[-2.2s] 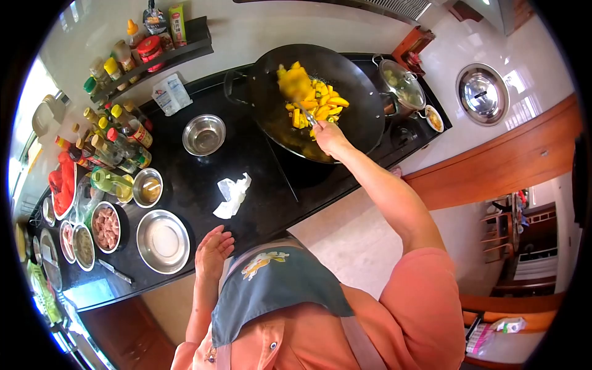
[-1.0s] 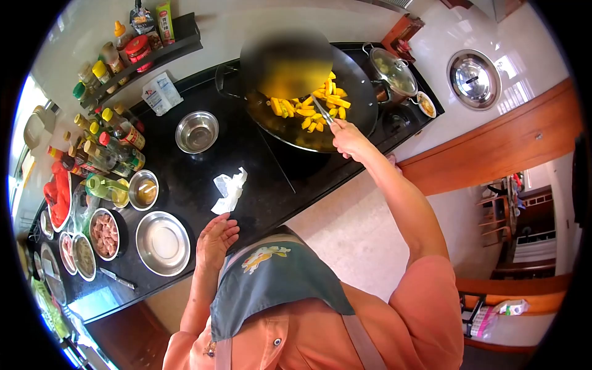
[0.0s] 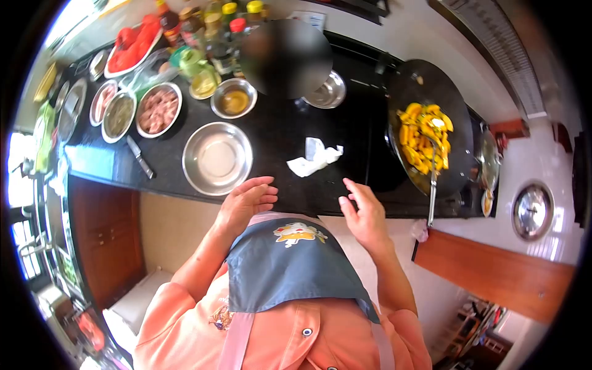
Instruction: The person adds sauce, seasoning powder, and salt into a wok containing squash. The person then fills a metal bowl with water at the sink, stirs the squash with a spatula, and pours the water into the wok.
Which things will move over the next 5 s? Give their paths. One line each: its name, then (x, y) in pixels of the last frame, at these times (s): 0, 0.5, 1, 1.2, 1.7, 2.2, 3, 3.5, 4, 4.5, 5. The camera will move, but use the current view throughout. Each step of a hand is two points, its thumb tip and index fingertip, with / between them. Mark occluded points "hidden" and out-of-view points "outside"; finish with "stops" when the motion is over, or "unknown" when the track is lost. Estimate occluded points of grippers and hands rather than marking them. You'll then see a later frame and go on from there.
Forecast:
small empty steel bowl: (327, 90) (327, 90) (317, 88) (306, 91) (257, 173) (191, 241) (104, 226) (81, 178) (84, 148) (82, 136) (82, 136)
left hand: (264, 185)/(271, 179) (210, 193)/(216, 186) (188, 232)/(192, 223) (192, 241)/(196, 232) (201, 237)/(204, 224) (181, 253)/(189, 241) (103, 238)/(109, 232) (85, 190)/(86, 187) (85, 159)/(87, 159) (82, 157)/(81, 154) (82, 186)/(79, 180)
right hand: (344, 200)/(348, 182) (293, 170)/(292, 160) (328, 101)/(328, 101) (323, 105)/(323, 106) (282, 171)/(282, 172) (246, 205)/(244, 197) (228, 179)/(236, 175) (244, 166)/(264, 154) (162, 155)/(176, 138) (120, 100)/(124, 85) (164, 67)/(174, 46)

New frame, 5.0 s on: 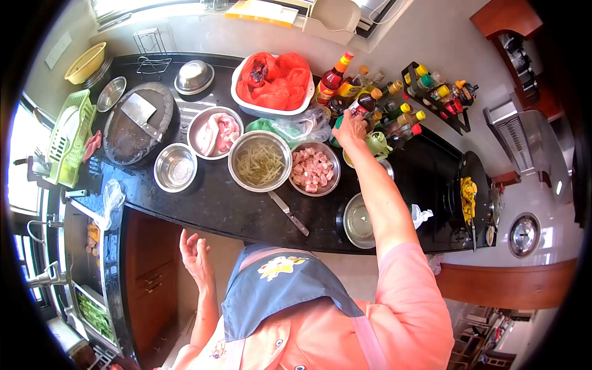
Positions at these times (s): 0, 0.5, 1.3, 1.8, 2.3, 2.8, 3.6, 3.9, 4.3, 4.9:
green seasoning powder can: (340, 130) (318, 203) (403, 288) (432, 274) (453, 243) (455, 235) (453, 231) (452, 232) (453, 230) (457, 225)
green plastic can lid: (343, 122) (333, 198) (425, 284) (462, 268) hidden hidden (464, 218) (462, 219) (463, 216) (467, 212)
small white plastic spoon: hidden hidden hidden (441, 270) (460, 238) (466, 235) (476, 230) (475, 232) (474, 230) (476, 227)
left hand: (202, 241)/(186, 230) (301, 260)/(289, 181) (409, 306)/(405, 285) (437, 291)/(442, 269) (457, 257)/(463, 236) (462, 247)/(463, 229) (457, 241)/(464, 221) (455, 240)/(464, 221) (455, 238)/(466, 218) (458, 233)/(470, 213)
right hand: (335, 130)/(349, 114) (326, 216)/(328, 177) (417, 302)/(423, 286) (461, 273)/(465, 267) (479, 245)/(483, 239) (478, 238)/(478, 234) (478, 233)/(480, 232) (476, 235)/(478, 237) (476, 232)/(479, 236) (482, 225)/(478, 232)

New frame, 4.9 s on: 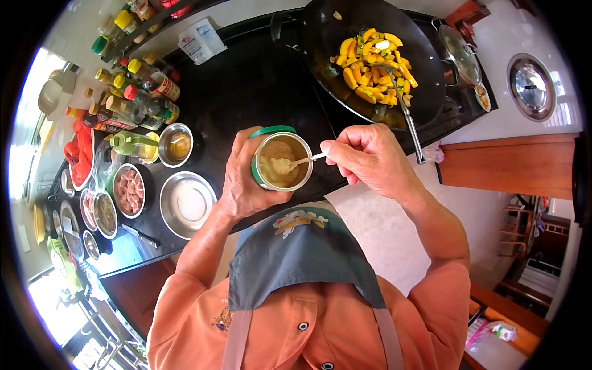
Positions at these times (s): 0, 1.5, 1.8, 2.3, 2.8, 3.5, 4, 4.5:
green seasoning powder can: (281, 163) (304, 125) (318, 136) (313, 175) (289, 166) (306, 182) (300, 192) (308, 191)
green plastic can lid: (273, 130) hidden (307, 105) (311, 135) (335, 155) (314, 174) (312, 199) (305, 199)
small white plastic spoon: (303, 161) (411, 39) (345, 126) (321, 190) (300, 164) hidden hidden hidden
left hand: (287, 181)/(273, 134) (327, 152)/(305, 116) (332, 171)/(321, 117) (314, 221)/(319, 153) (303, 237)/(303, 148) (318, 230)/(313, 173) (310, 234)/(303, 177) (293, 230)/(290, 188)
right hand: (325, 145)/(333, 166) (437, 46)/(434, 56) (370, 118)/(382, 129) (330, 191)/(358, 179) (392, 161)/(338, 87) (321, 198)/(293, 151) (314, 223)/(284, 170) (296, 228)/(265, 178)

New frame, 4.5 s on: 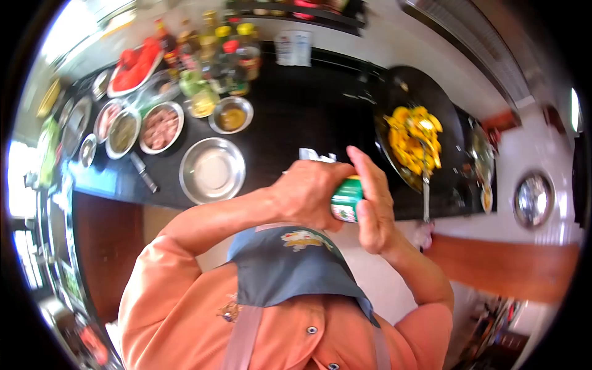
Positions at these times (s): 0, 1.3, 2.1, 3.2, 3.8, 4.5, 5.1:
long metal spatula: (426, 174) (426, 174) (426, 174) (426, 174) (427, 147) (422, 153) (436, 160)
green seasoning powder can: (345, 200) (325, 196) (145, 92) (180, 79) (180, 79) (180, 79) hidden
green plastic can lid: (358, 194) (354, 191) (140, 73) (179, 74) (179, 74) (179, 74) hidden
left hand: (338, 215)/(351, 182) (333, 226)/(342, 200) (154, 84)/(145, 74) (151, 103)/(141, 94) (284, 168)/(291, 150) (325, 199)/(326, 190) (358, 213)/(354, 203)
right hand: (361, 202)/(358, 158) (366, 193)/(348, 156) (460, 154)/(470, 145) (428, 212)/(442, 197) (442, 170)/(444, 168) (442, 172)/(435, 172) (459, 169)/(453, 169)

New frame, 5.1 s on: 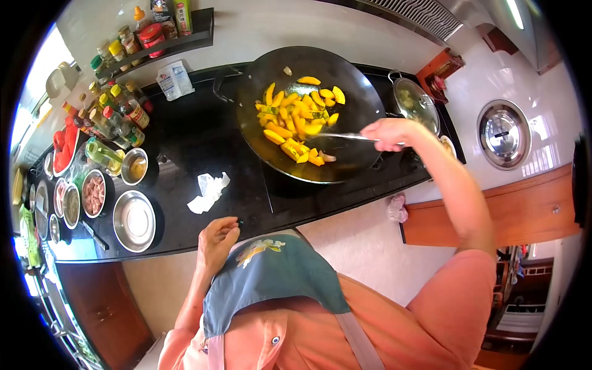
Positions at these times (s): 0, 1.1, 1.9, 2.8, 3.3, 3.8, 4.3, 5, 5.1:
long metal spatula: (342, 136) (377, 141) (358, 155) (330, 114) (365, 120) (307, 78) (377, 141) (358, 128) (372, 144)
left hand: (236, 230)/(234, 219) (194, 232)/(194, 224) (200, 229)/(201, 220) (213, 219)/(213, 210) (206, 225)/(206, 216) (210, 224)/(211, 214) (210, 222)/(211, 213) (214, 216)/(215, 206) (213, 217)/(214, 208)
right hand: (366, 137)/(361, 140) (412, 132)/(413, 136) (388, 151)/(387, 154) (356, 120)/(363, 123) (388, 126)/(391, 124) (339, 93)/(331, 82) (409, 140)/(412, 137) (400, 130)/(402, 124) (409, 138)/(411, 135)

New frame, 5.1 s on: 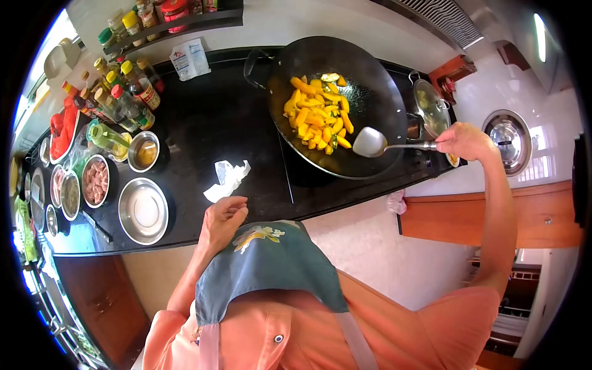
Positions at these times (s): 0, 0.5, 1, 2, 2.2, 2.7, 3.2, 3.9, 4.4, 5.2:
long metal spatula: (402, 146) (369, 116) (337, 128) (370, 119) (345, 114) (387, 135) (380, 140) (357, 155) (345, 153) (339, 108)
wide shallow steel dish: (143, 211) (143, 211) (143, 211) (142, 210) (146, 212) (158, 205) (202, 160) (256, 107) (257, 99) (237, 98)
left hand: (243, 211)/(243, 201) (244, 210)/(243, 200) (245, 209)/(242, 199) (144, 237)/(140, 231) (146, 241)/(140, 233) (152, 239)/(143, 225) (175, 200)/(168, 170) (226, 127)/(228, 103) (231, 116)/(230, 92) (209, 118)/(211, 98)
right hand: (440, 148)/(440, 144) (404, 125)/(405, 122) (368, 142)/(366, 149) (389, 129)/(395, 131) (366, 134)/(367, 127) (421, 162)/(424, 150) (392, 177)/(385, 177) (382, 187)/(374, 189) (374, 181)/(366, 182) (359, 128)/(357, 137)

